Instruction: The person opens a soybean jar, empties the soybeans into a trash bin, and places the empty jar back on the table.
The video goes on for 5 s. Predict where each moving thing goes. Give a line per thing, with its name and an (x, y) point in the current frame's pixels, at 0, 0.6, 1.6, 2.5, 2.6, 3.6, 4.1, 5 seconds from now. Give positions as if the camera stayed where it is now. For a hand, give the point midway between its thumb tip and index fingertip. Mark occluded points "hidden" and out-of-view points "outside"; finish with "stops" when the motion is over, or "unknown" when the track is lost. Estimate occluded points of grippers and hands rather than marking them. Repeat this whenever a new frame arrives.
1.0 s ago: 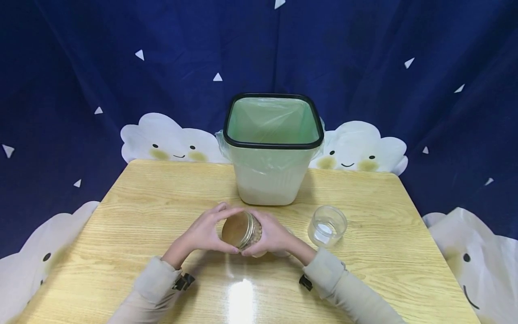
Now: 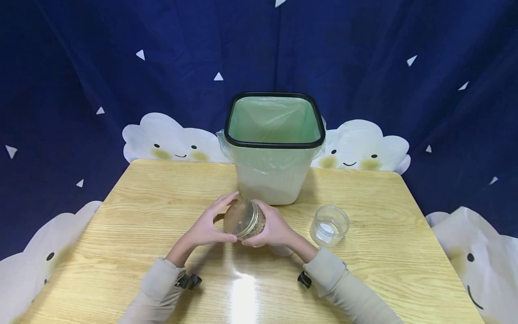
left hand: (242, 215) (248, 219) (246, 222) (248, 223) stops

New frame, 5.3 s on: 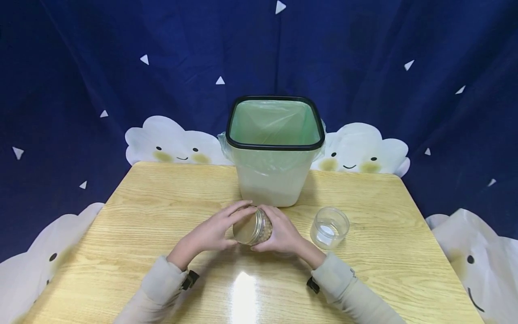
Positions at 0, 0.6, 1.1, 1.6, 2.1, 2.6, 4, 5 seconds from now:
clear plastic soybean jar: (263, 228) (260, 224) (264, 222) (273, 216) (282, 213) (287, 211) (293, 213) (313, 195)
round metal jar lid: (247, 226) (236, 219) (217, 221) (214, 231) (215, 237) stops
left hand: (251, 226) (242, 220) (222, 221) (218, 229) (219, 235) (215, 213) (222, 132) (238, 129)
right hand: (256, 228) (257, 227) (266, 222) (274, 216) (282, 210) (287, 209) (294, 209) (313, 193)

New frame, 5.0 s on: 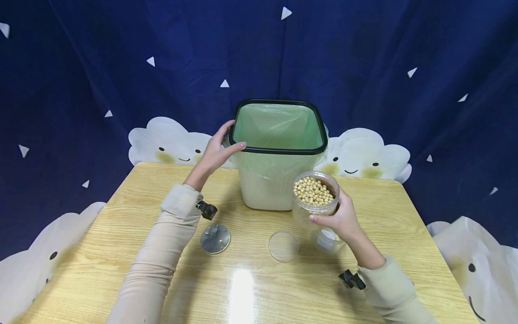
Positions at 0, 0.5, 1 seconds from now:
clear plastic soybean jar: (315, 199) (333, 176) (347, 142)
right hand: (315, 196) (332, 173) (344, 142)

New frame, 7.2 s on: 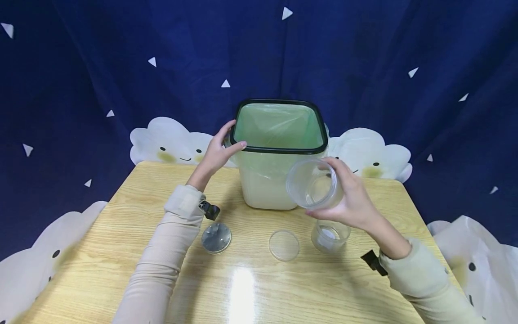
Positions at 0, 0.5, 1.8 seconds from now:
clear plastic soybean jar: (315, 184) (296, 201) (250, 237)
right hand: (315, 186) (298, 204) (253, 233)

